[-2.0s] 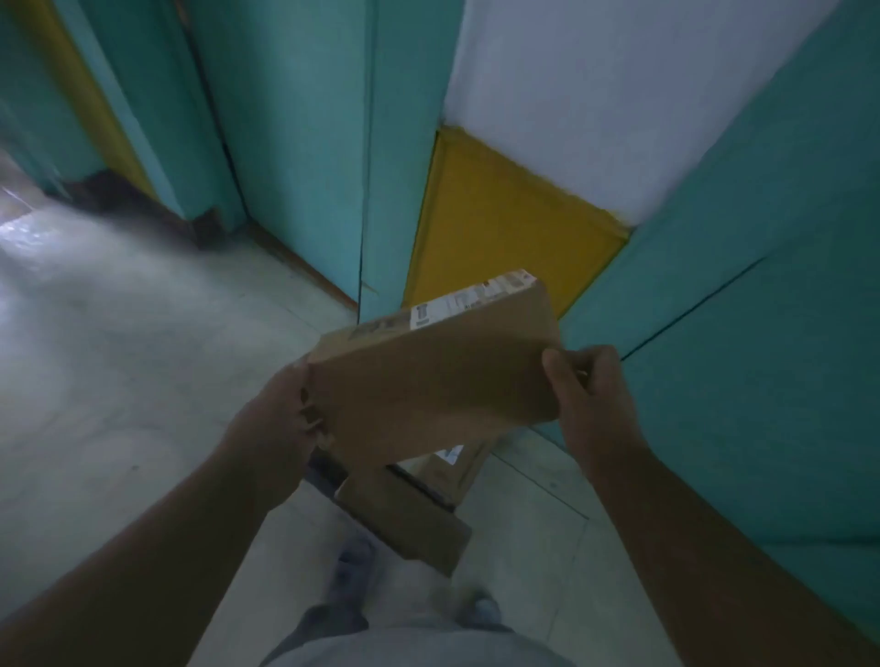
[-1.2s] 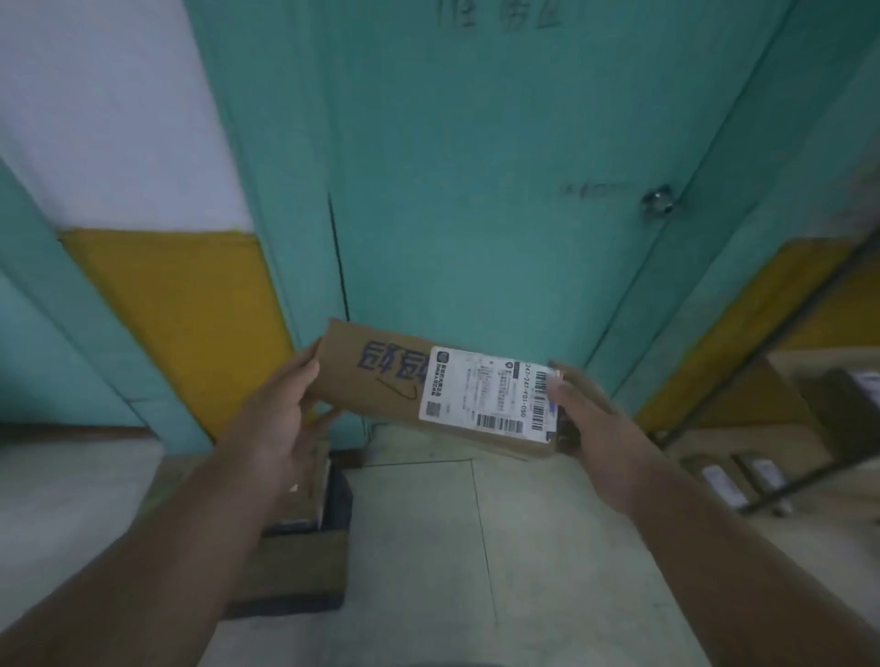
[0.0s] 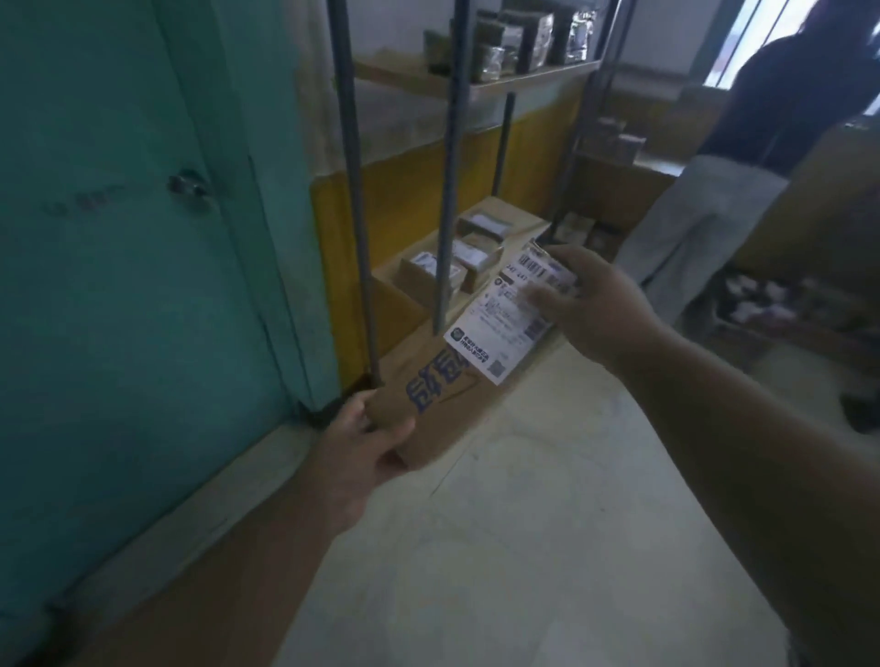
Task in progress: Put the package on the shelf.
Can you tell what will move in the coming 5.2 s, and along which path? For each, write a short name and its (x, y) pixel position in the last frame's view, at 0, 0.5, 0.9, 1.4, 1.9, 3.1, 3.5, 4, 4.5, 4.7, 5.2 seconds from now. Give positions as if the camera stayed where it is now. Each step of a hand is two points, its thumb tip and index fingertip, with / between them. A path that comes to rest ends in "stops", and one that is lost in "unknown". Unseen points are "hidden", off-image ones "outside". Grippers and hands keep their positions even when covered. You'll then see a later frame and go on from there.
long cardboard box with blue characters and white label: (467, 355) (586, 280) (677, 252) (635, 204) (591, 172) (528, 179) (546, 157) (574, 149) hidden hidden hidden
left hand: (410, 428)/(400, 398) (544, 337)/(530, 322) (639, 299)/(631, 288) (616, 244)/(602, 237) (584, 211)/(568, 209) (527, 208)/(524, 215) (542, 201)/(529, 208) (583, 252)/(573, 258) (607, 350)/(604, 363) (593, 400)/(593, 422) outside
right hand: (524, 287)/(534, 255) (619, 226)/(635, 215) (713, 203)/(719, 193) (643, 174)/(648, 166) (589, 154)/(594, 135) (508, 189)/(495, 184) (525, 178)/(516, 178) (571, 203)/(559, 202) (582, 283)/(565, 281) (554, 330)/(532, 332) (418, 638)/(360, 664)

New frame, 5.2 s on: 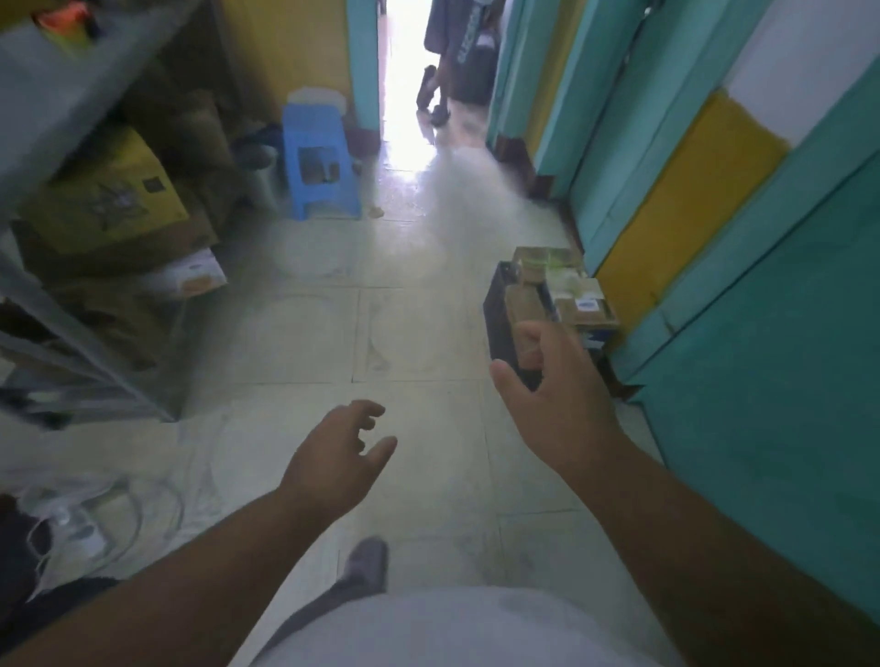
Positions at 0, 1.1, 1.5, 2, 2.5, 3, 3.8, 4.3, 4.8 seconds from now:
long taped cardboard box with black characters: (524, 316) (524, 316) (524, 316) (529, 322) (519, 331) (577, 223) (634, 96) (632, 109) (646, 88)
left hand: (394, 439)/(383, 409) (549, 181)/(550, 183) (545, 217)/(548, 218) (518, 282)/(516, 281) (519, 286)/(512, 287) (572, 158)/(556, 171) (608, 31)/(605, 31) (609, 46)/(617, 50) (630, 6)/outside
right hand: (494, 362)/(512, 327) (609, 146)/(629, 148) (587, 195)/(602, 202) (549, 313)/(562, 326) (547, 329)/(558, 344) (615, 210)/(625, 229) (655, 84)/(642, 109) (660, 85)/(654, 103) (639, 109)/(670, 121)

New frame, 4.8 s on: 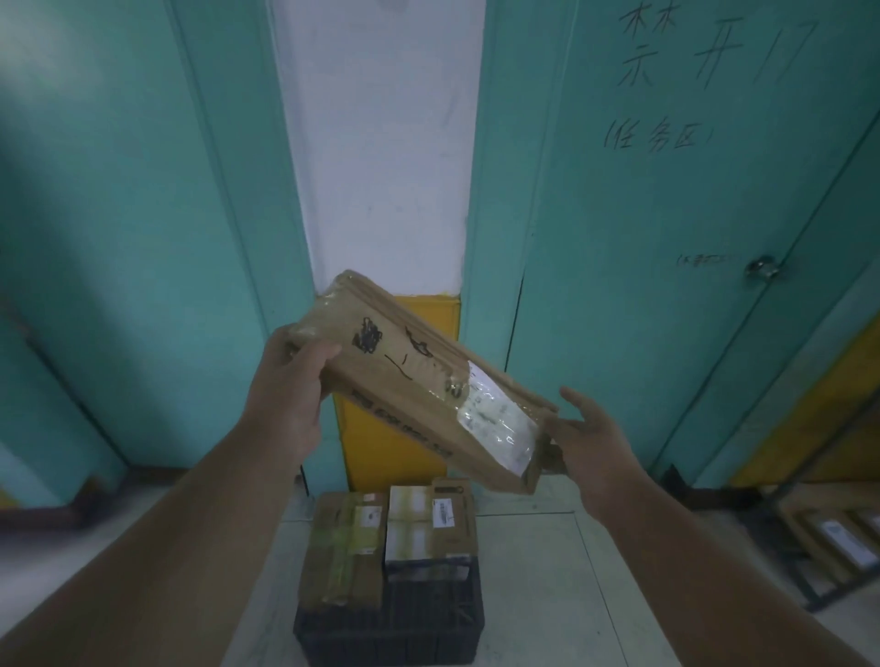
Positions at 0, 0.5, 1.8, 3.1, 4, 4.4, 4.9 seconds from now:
long taped cardboard box with black characters: (426, 382) (446, 399) outside outside outside outside outside
left hand: (333, 349)/(324, 330) (401, 291)/(395, 267) outside outside outside outside outside
right hand: (537, 419)/(555, 394) (481, 487)/(484, 485) outside outside outside outside outside

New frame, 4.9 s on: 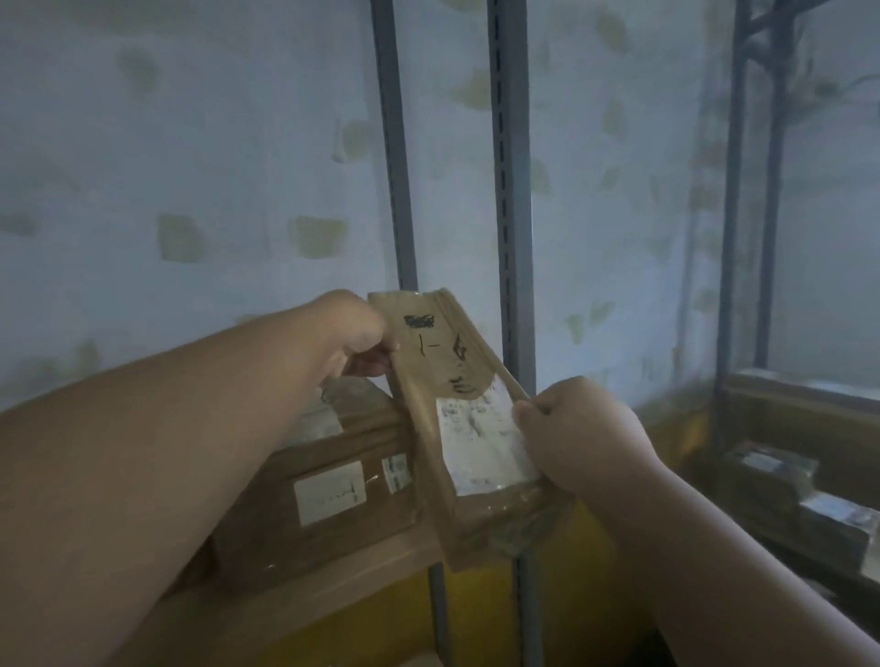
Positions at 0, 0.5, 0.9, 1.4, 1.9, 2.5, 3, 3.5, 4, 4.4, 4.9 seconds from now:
long taped cardboard box with black characters: (461, 419) (467, 444) (476, 467) (460, 473) (458, 475) (454, 476) (436, 478) (435, 477) (419, 464) (420, 460) (440, 465)
left hand: (388, 351)/(395, 350) (381, 373)/(382, 374) (420, 407)/(403, 391) (416, 402)/(414, 395) (412, 406)/(392, 405) (408, 408)/(392, 407) (388, 413)/(373, 412) (386, 421)/(368, 422) (385, 417)/(369, 407) (388, 418)/(384, 404) (404, 426)/(408, 410)
right hand: (522, 399)/(535, 443) (489, 514)/(502, 455) (493, 484)/(494, 451) (480, 467)/(486, 451) (481, 466)/(490, 430) (469, 466)/(483, 445) (449, 456)/(464, 442) (455, 471)/(466, 454) (435, 450)/(451, 423) (435, 448)/(449, 419) (441, 449)/(454, 414)

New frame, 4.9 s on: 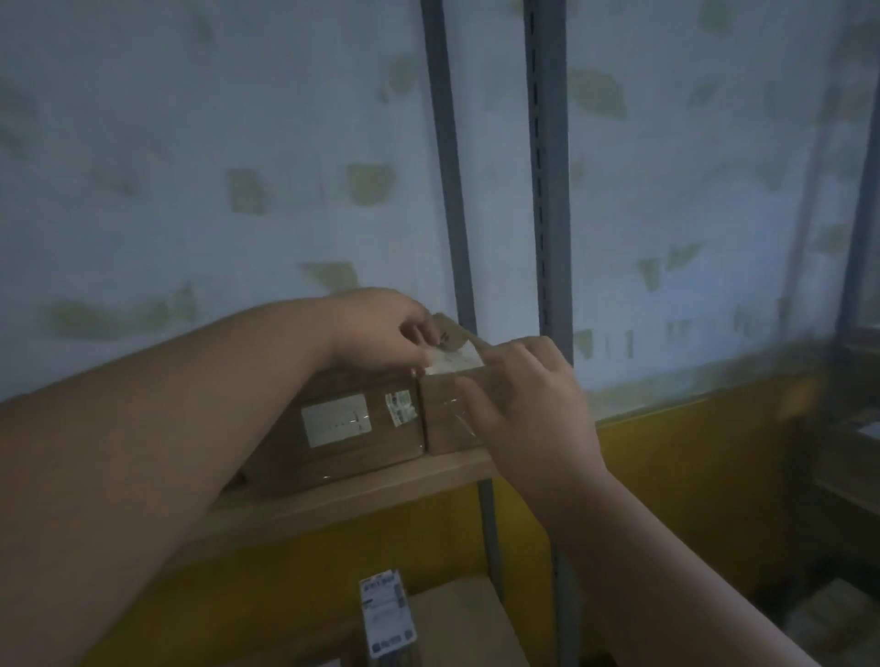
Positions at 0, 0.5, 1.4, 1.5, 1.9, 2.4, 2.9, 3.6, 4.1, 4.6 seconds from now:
long taped cardboard box with black characters: (454, 388) (445, 426) hidden hidden hidden hidden hidden hidden hidden hidden
left hand: (434, 357)/(440, 344) (44, 600)/(79, 521) unknown
right hand: (462, 377)/(479, 346) (117, 525)/(169, 468) unknown

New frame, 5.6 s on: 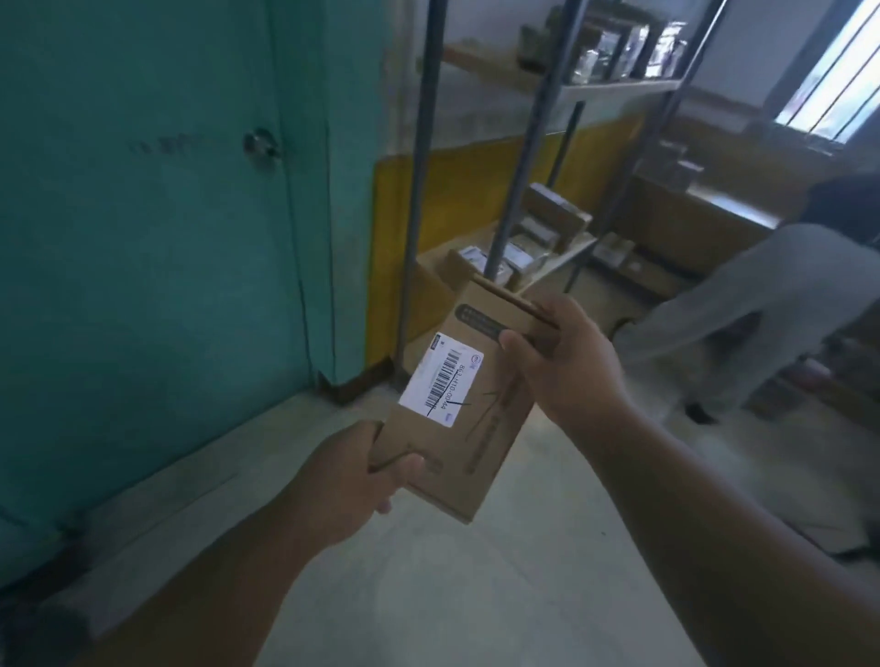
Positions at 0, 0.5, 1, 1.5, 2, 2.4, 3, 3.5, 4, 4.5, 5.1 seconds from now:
flat cardboard box with barcode sticker: (465, 399) (615, 321) (689, 278) (637, 230) (637, 203) (605, 222) (581, 222) (569, 221) (569, 221) hidden hidden
left hand: (415, 453)/(407, 451) (580, 340)/(578, 337) (668, 290)/(661, 293) (625, 244)/(624, 244) (640, 222)/(635, 223) (620, 241)/(620, 240) (595, 234)/(589, 236) (607, 237)/(597, 237) (634, 240)/(630, 239) (677, 310)/(677, 309) (629, 443)/(623, 470)
right hand: (507, 330)/(522, 317) (654, 279)/(669, 273) (715, 247)/(725, 245) (656, 200)/(659, 194) (646, 182)/(649, 173) (607, 204)/(600, 188) (586, 206)/(576, 198) (593, 211)/(587, 202) (634, 207)/(621, 205) (684, 241)/(663, 233) (648, 326)/(618, 321)

